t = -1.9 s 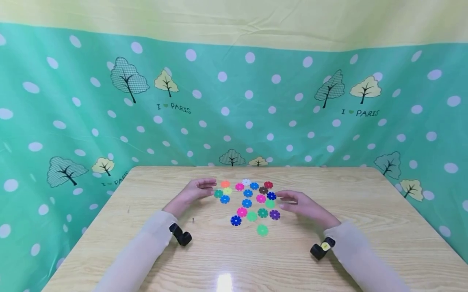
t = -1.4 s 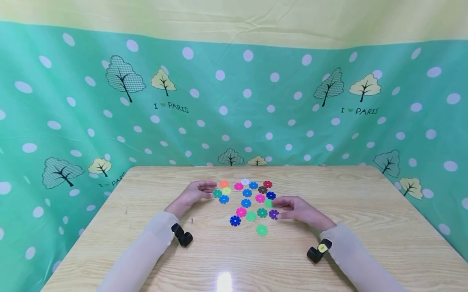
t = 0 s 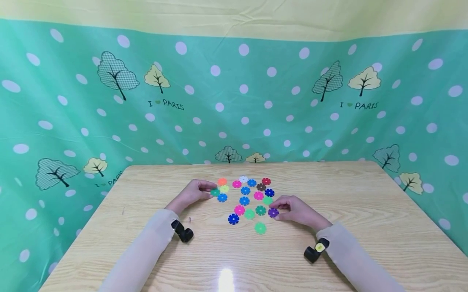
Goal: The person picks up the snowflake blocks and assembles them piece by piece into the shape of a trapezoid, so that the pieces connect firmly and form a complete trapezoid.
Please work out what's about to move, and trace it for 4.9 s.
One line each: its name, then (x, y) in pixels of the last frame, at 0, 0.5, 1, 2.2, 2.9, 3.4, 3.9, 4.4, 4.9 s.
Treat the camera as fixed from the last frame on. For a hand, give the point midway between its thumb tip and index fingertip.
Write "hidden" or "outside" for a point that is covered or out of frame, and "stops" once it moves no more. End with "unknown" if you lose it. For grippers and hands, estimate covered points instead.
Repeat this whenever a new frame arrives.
teal green snowflake block: (215, 192) (215, 193) (214, 193) (213, 193) (214, 191) (223, 187) (238, 187) (244, 188) (247, 188)
purple snowflake block: (273, 213) (273, 212) (273, 213) (277, 211) (274, 204) (267, 194) (260, 188) stops
left hand: (211, 193) (211, 193) (211, 194) (213, 195) (213, 192) (223, 189) (239, 188) (244, 190) (247, 189)
right hand: (270, 214) (270, 214) (271, 215) (274, 213) (272, 207) (267, 196) (260, 189) (256, 188) (255, 189)

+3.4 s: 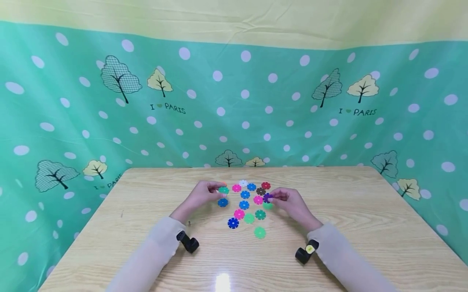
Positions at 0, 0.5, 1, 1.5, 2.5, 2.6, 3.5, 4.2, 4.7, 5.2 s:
teal green snowflake block: (224, 191) (239, 190) (244, 191) (247, 191) (247, 191) (247, 191) (247, 194) (252, 191) stops
purple snowflake block: (268, 198) (260, 192) (257, 192) (257, 192) (257, 193) (257, 193) (257, 194) (260, 191) (259, 192) (262, 193)
left hand: (223, 192) (240, 192) (245, 193) (248, 193) (248, 193) (248, 193) (250, 195) (247, 191) (246, 193) (247, 195)
right hand: (267, 200) (261, 193) (256, 192) (256, 193) (257, 194) (256, 195) (256, 196) (257, 193) (256, 193) (253, 196)

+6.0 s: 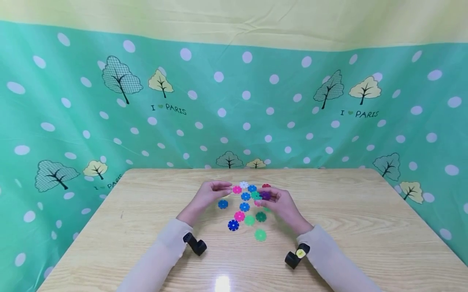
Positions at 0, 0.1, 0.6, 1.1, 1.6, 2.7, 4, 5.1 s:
light blue snowflake block: (223, 204) (223, 204) (223, 204) (223, 204) (224, 206) (220, 202) (246, 195) (248, 194)
left hand: (228, 191) (224, 192) (220, 201) (220, 204) (222, 206) (217, 199) (241, 192) (245, 194)

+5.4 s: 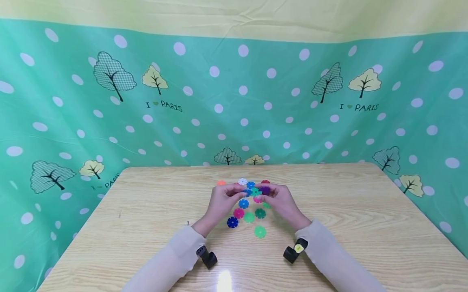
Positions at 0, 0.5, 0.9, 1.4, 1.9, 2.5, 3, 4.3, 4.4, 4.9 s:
orange snowflake block: (221, 183) (221, 183) (221, 183) (221, 183) (221, 183) (221, 184) (220, 185) (245, 192) stops
left hand: (245, 193) (245, 193) (247, 194) (231, 186) (219, 184) (218, 185) (218, 186) (242, 194) stops

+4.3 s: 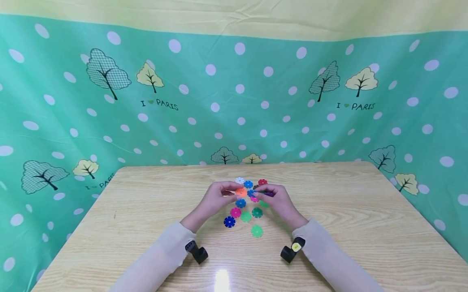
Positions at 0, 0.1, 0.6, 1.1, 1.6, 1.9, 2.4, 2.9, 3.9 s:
left hand: (239, 194) (239, 194) (240, 194) (240, 196) (242, 199) (243, 200) (235, 208) (225, 221) (227, 225)

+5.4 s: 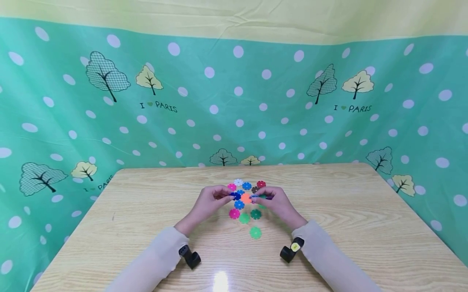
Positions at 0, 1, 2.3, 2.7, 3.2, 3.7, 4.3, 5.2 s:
teal green snowflake block: (263, 196) (263, 196) hidden (264, 213) (268, 216) stops
purple snowflake block: (269, 197) (270, 196) hidden (270, 218) (273, 221) stops
light blue snowflake block: (254, 197) (255, 196) (255, 199) (257, 209) (261, 210) stops
orange snowflake block: (246, 198) (247, 196) (249, 197) (251, 203) (255, 204) stops
dark blue snowflake block: (235, 196) (239, 195) (241, 193) (244, 197) (249, 197) stops
left hand: (230, 198) (236, 196) (236, 192) (239, 195) (233, 191) (218, 190) stops

